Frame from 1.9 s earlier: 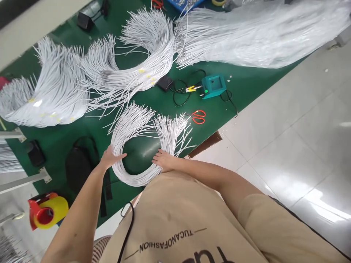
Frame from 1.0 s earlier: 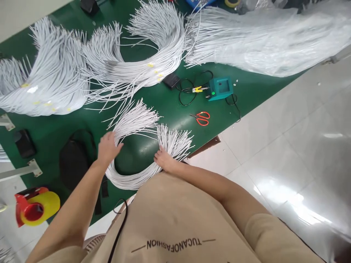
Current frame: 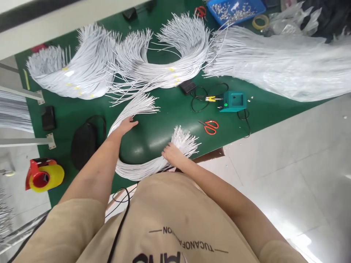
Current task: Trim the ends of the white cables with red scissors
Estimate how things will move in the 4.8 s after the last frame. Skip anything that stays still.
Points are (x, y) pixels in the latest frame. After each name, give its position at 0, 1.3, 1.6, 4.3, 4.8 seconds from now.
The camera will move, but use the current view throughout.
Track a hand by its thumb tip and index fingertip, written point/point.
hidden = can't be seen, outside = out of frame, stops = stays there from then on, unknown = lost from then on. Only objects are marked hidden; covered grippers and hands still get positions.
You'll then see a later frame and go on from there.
curved bundle of white cables: (123, 168) (129, 165) (121, 156) (136, 154) (136, 154)
left hand: (140, 123)/(135, 118) (128, 173)/(125, 165) (137, 174)/(136, 157) (156, 148)/(151, 143) (155, 157)/(152, 150)
right hand: (167, 159)/(165, 159) (185, 152)/(186, 148) (185, 151)/(186, 147) unknown

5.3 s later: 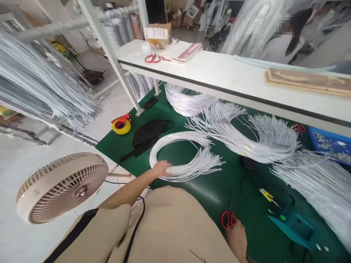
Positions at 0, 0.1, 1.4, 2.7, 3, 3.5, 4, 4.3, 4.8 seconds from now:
curved bundle of white cables: (156, 157) (153, 159) (189, 146) (188, 151) stops
small bunch of white cables: hidden hidden (180, 160) (184, 174) (189, 178) (184, 178) (184, 178) (185, 179) (187, 179)
red scissors: (229, 217) (226, 216) (226, 214) (217, 189) (231, 190) (211, 192) (207, 193) (207, 194) (216, 196)
left hand: (170, 173)/(170, 167) (170, 176)/(170, 170) (185, 168)/(183, 164) (198, 176)/(193, 170) (201, 181)/(192, 173) (197, 180)/(187, 172) (197, 182)/(188, 174) (198, 183)/(189, 176) (199, 181)/(191, 178)
right hand: (230, 219)/(228, 216) (228, 221)/(227, 216) (216, 216)/(217, 210) (195, 179)/(195, 178) (207, 174)/(203, 179) (194, 183)/(198, 191) (194, 185)/(194, 188) (194, 187)/(195, 189) (198, 187)/(198, 189)

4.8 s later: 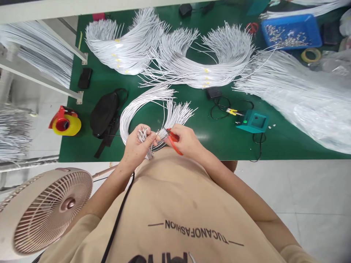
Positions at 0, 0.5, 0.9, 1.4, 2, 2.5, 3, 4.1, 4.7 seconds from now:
red scissors: (172, 138) (176, 131) (176, 133) (176, 131) (170, 138) (175, 134) (178, 132) (166, 136) (168, 138)
left hand: (158, 133)/(150, 134) (160, 134)/(153, 136) (159, 134)/(148, 132) (160, 135)/(151, 132) (163, 136)/(159, 127) (161, 137)/(157, 127) (161, 135)/(157, 127) (157, 133)/(148, 131) (159, 135)/(150, 131)
right hand: (165, 138)/(167, 140) (162, 134)/(162, 133) (164, 136)/(164, 136) (163, 127)/(160, 131) (172, 136)/(175, 139) (164, 135)/(169, 137) (169, 126)/(168, 125) (162, 136)/(168, 140) (167, 137)/(171, 139)

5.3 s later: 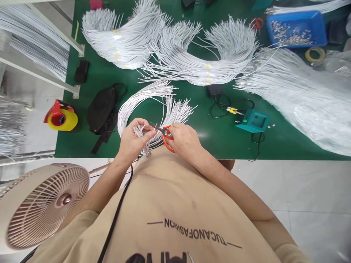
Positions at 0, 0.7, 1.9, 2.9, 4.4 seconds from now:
red scissors: (166, 135) (173, 127) (174, 128) (168, 125) (165, 132)
right hand: (166, 135)/(170, 137) (161, 128)/(161, 128) (159, 126)/(161, 131) (156, 123)/(158, 126) (165, 132)/(169, 136)

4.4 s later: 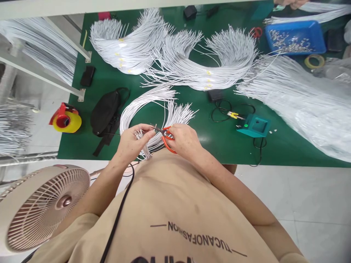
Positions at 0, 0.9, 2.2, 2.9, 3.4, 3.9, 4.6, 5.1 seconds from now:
small bunch of white cables: (142, 139) (142, 139) (144, 139) (149, 136) (149, 136) (142, 138) stops
red scissors: (166, 136) (168, 137) (168, 134) (164, 127) (165, 130) (169, 133) (167, 136) (167, 137)
left hand: (155, 131)/(154, 131) (156, 130)/(156, 133) (158, 131)/(155, 129) (160, 136)/(154, 125) (159, 138)/(154, 130) (155, 133)/(145, 132) (159, 134)/(149, 132) (159, 133)/(148, 135)
right hand: (166, 136)/(170, 139) (165, 136)/(170, 140) (157, 134)/(161, 138) (161, 126)/(161, 130) (154, 132)/(155, 132) (166, 134)/(168, 137) (168, 137)/(171, 141) (168, 137)/(170, 141)

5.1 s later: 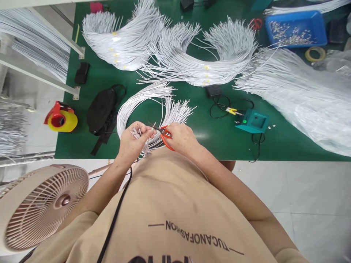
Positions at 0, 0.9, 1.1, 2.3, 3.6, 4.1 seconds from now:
small bunch of white cables: (139, 137) (143, 138) (143, 138) (148, 133) (140, 136) (139, 136)
red scissors: (164, 134) (169, 126) (170, 126) (164, 123) (163, 132) (163, 132)
left hand: (155, 130)/(143, 133) (156, 132)/(147, 135) (156, 132)/(147, 135) (159, 135)/(154, 120) (154, 128)/(152, 124) (152, 127)/(152, 126)
right hand: (165, 134)/(167, 138) (157, 128)/(157, 128) (156, 129)/(159, 129) (159, 121)/(159, 125) (157, 131)/(165, 137) (160, 132)/(166, 135)

